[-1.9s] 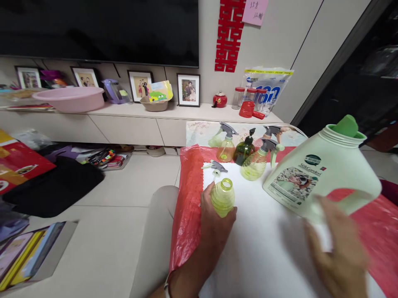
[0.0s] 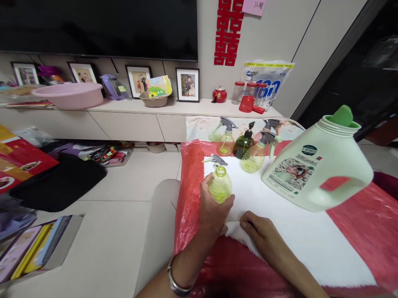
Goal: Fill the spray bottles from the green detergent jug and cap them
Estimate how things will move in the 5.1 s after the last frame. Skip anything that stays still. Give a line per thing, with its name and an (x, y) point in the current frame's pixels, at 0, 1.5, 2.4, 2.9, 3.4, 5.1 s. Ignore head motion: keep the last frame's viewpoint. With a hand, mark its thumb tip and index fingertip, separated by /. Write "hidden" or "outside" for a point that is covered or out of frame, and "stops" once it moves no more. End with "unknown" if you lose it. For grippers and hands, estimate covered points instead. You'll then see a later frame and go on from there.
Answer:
yellow-green translucent spray bottle: (220, 185) (222, 185) (242, 198) (258, 188) (258, 188) (259, 195)
grey and green trigger spray head: (217, 161) (217, 161) (217, 161) (217, 161) (217, 161) (262, 160)
white cloth with zigzag edge: (277, 217) (275, 220) (271, 208) hidden hidden (326, 225)
left hand: (230, 195)/(211, 175) (230, 197)/(214, 176) (243, 213)/(227, 180) unknown
right hand: (240, 220)/(244, 231) (250, 257)/(237, 248) (240, 214)/(239, 179) (251, 201)/(258, 173) (251, 201)/(258, 173) (292, 197)/(285, 174)

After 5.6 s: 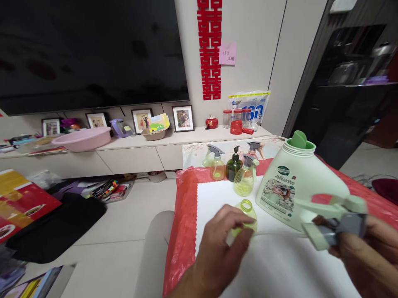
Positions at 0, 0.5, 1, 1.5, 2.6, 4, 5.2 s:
yellow-green translucent spray bottle: (244, 220) (247, 220) (260, 225) (264, 226) (262, 225) (260, 222) (255, 223)
grey and green trigger spray head: (341, 225) (326, 224) (311, 222) (283, 211) (277, 208) (272, 206) (263, 202)
left hand: (248, 227)/(255, 224) (253, 215)/(253, 201) (269, 227)/(269, 212) (275, 230)/(274, 215) (276, 228)/(274, 214) (267, 221)/(266, 209) (252, 209)/(256, 203)

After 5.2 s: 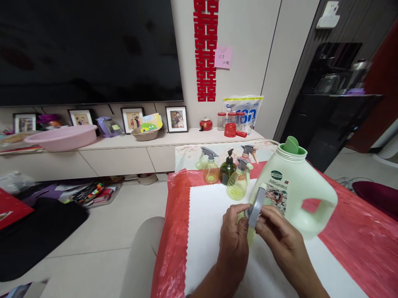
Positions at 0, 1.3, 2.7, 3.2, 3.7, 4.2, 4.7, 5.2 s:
yellow-green translucent spray bottle: (249, 229) (241, 224) (244, 229) (246, 231) (245, 234) (240, 228) stops
grey and green trigger spray head: (256, 208) (250, 204) (250, 212) (252, 212) (247, 213) (242, 210) (244, 205) (244, 206)
left hand: (246, 215)/(250, 208) (246, 215)/(243, 203) (243, 211)/(246, 204) (241, 212)/(244, 201) (244, 215)/(245, 209) (252, 220)/(251, 211) (243, 214)/(243, 207) (243, 214)/(243, 209)
right hand: (256, 221)/(252, 213) (253, 226)/(248, 208) (279, 229)/(275, 219) (253, 221)/(248, 208) (249, 221)/(248, 211) (249, 223)/(251, 216) (248, 225)/(251, 221) (246, 225)/(248, 219)

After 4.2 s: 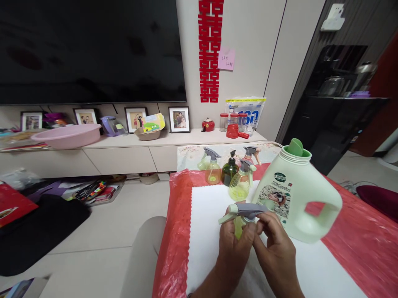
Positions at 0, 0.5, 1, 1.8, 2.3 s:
yellow-green translucent spray bottle: (243, 229) (244, 229) (244, 229) (245, 229) (255, 224)
grey and green trigger spray head: (245, 211) (247, 207) (247, 207) (245, 202) (269, 198)
left hand: (255, 222)/(254, 212) (246, 215)/(246, 208) (246, 215)/(246, 210) (229, 213)/(237, 208) (235, 212)/(246, 207)
right hand: (252, 224)/(254, 218) (250, 226)/(254, 223) (249, 227)/(251, 221) (238, 238)/(240, 212) (246, 234)/(254, 213)

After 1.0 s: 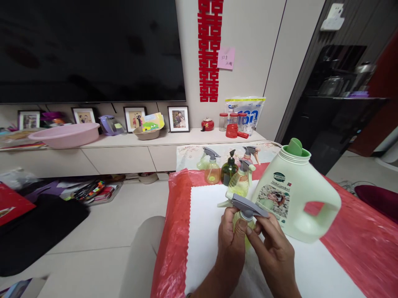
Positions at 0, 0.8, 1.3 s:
yellow-green translucent spray bottle: (243, 228) (244, 229) (254, 224)
grey and green trigger spray head: (246, 207) (244, 202) (268, 198)
left hand: (245, 215)/(245, 210) (228, 213)/(236, 208) (233, 212)/(244, 207)
right hand: (248, 227)/(250, 221) (237, 237)/(239, 212) (244, 234)/(253, 212)

